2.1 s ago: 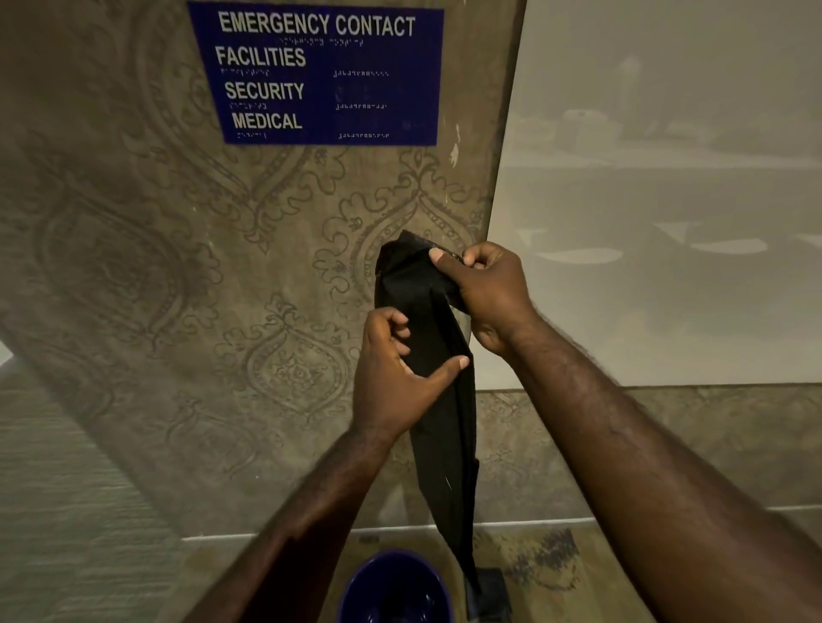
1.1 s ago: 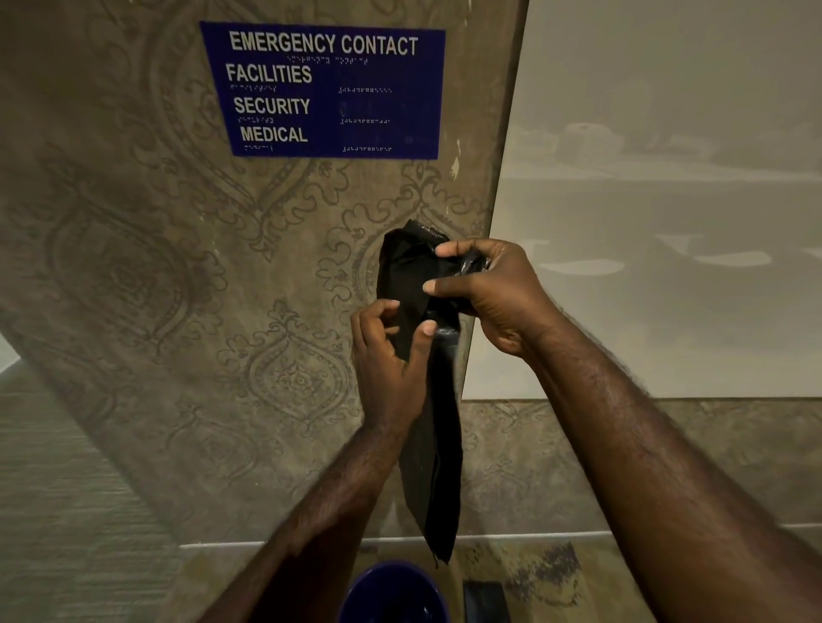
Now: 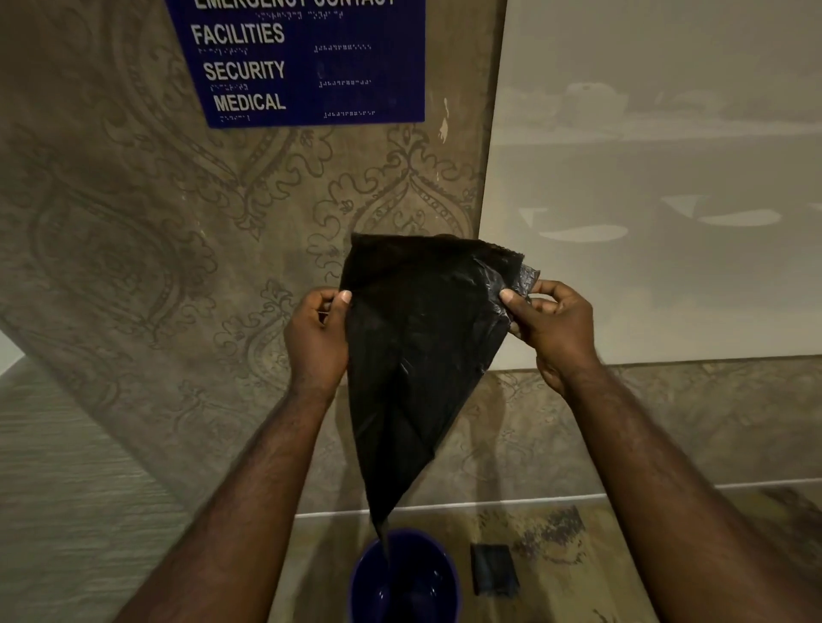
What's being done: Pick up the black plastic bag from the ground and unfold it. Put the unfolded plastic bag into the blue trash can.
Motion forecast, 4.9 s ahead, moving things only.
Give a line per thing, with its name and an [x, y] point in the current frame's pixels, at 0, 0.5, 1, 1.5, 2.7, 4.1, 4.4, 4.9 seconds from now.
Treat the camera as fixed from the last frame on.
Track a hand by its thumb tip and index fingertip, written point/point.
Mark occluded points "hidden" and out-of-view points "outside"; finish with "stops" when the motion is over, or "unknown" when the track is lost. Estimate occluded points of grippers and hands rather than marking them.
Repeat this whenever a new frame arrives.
black plastic bag: [414, 347] [423, 370] [416, 395] [389, 385] [419, 445] [413, 452] [423, 513] [411, 535]
left hand: [343, 291]/[346, 296] [313, 316]/[306, 320] [415, 417]/[382, 409] [305, 392]/[305, 397] [488, 491]/[490, 490] [349, 442]/[354, 446] [327, 460]/[341, 450] [381, 429]/[384, 419]
right hand: [502, 293]/[523, 286] [516, 314]/[515, 306] [460, 335]/[461, 338] [520, 355]/[529, 352] [472, 433]/[481, 427] [455, 480]/[453, 470] [493, 449]/[486, 446] [457, 426]/[456, 405]

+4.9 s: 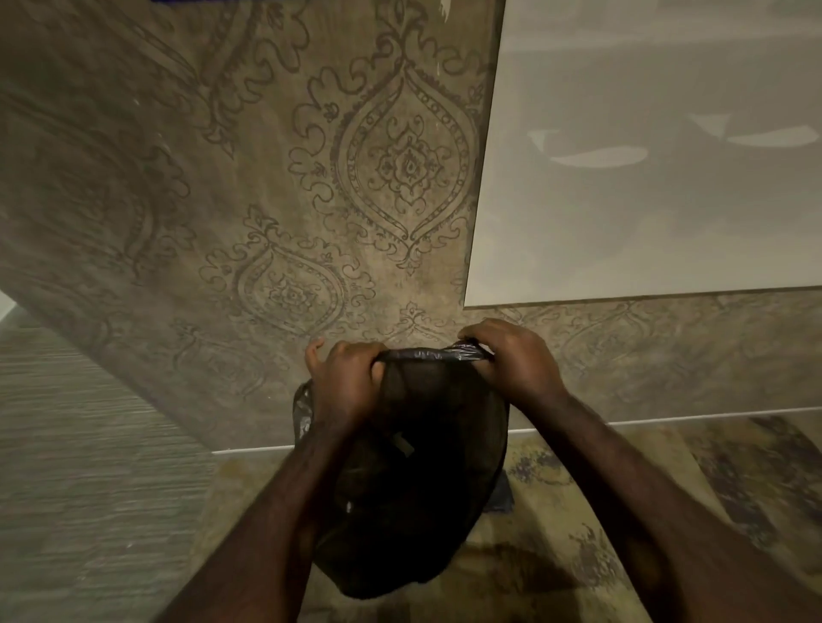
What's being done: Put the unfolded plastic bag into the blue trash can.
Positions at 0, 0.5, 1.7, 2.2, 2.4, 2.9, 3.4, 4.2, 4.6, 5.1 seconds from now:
black plastic bag: [411, 465] [416, 426] [407, 456] [411, 483] [408, 479] [399, 499] [404, 532] [397, 511] [403, 503] [410, 501]
left hand: [378, 363]/[382, 353] [317, 339]/[326, 327] [299, 403]/[289, 393] [325, 446]/[335, 411] [305, 442]/[309, 397] [341, 489]/[335, 433] [373, 522]/[366, 470] [351, 491]/[346, 462] [363, 485]/[355, 460] [375, 493]/[363, 461]
right hand: [459, 358]/[459, 337] [536, 379]/[529, 377] [518, 399]/[514, 396] [501, 434]/[511, 432] [501, 429]/[503, 435] [482, 466]/[486, 459] [454, 501]/[455, 520] [452, 487]/[451, 471] [461, 476]/[467, 481] [449, 496]/[460, 467]

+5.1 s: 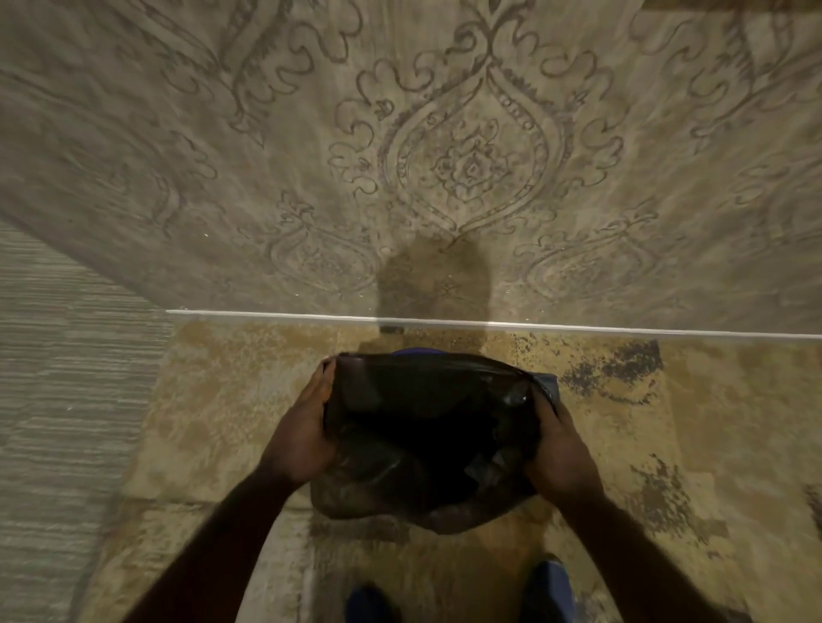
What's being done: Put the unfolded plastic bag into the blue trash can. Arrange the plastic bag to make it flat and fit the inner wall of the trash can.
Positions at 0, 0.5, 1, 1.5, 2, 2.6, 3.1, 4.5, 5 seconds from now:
black plastic bag: [430, 437] [429, 446] [423, 426] [412, 401] [418, 415] [419, 420] [421, 425] [426, 432] [426, 432]
left hand: [367, 418]/[349, 357] [368, 444]/[354, 385] [345, 447]/[324, 385] [337, 413]/[342, 371] [324, 448]/[325, 428] [325, 441]/[344, 436] [334, 458]/[343, 442] [343, 476]/[356, 465] unknown
right hand: [503, 436]/[527, 385] [495, 447]/[502, 391] [502, 403]/[492, 369] [487, 375]/[466, 367] [510, 421]/[523, 402] [516, 438]/[514, 427] [494, 455]/[503, 459] [469, 512]/[474, 512] unknown

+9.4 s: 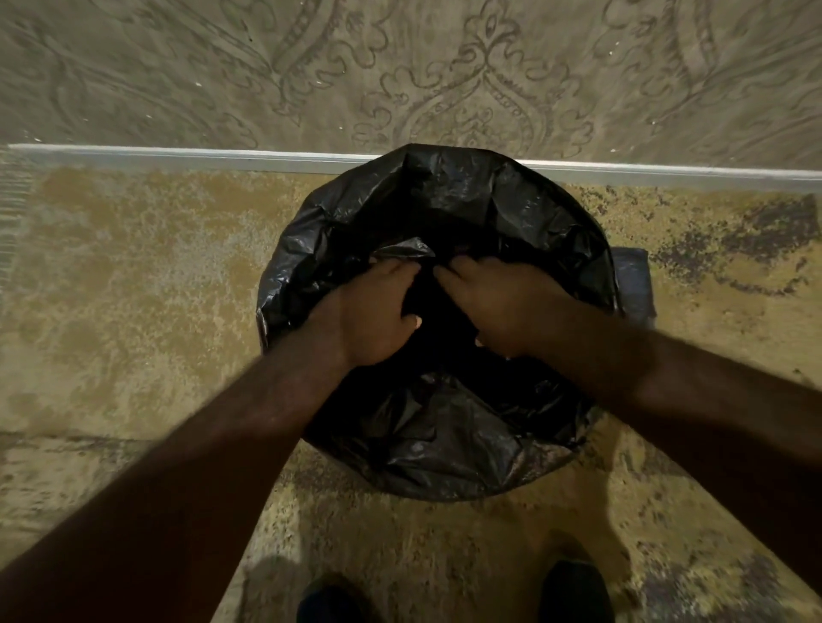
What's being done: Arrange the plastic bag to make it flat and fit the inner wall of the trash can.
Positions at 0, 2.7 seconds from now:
left hand: [420, 313]/[419, 263] [411, 316]/[426, 300]
right hand: [474, 326]/[439, 264] [432, 383]/[465, 337]

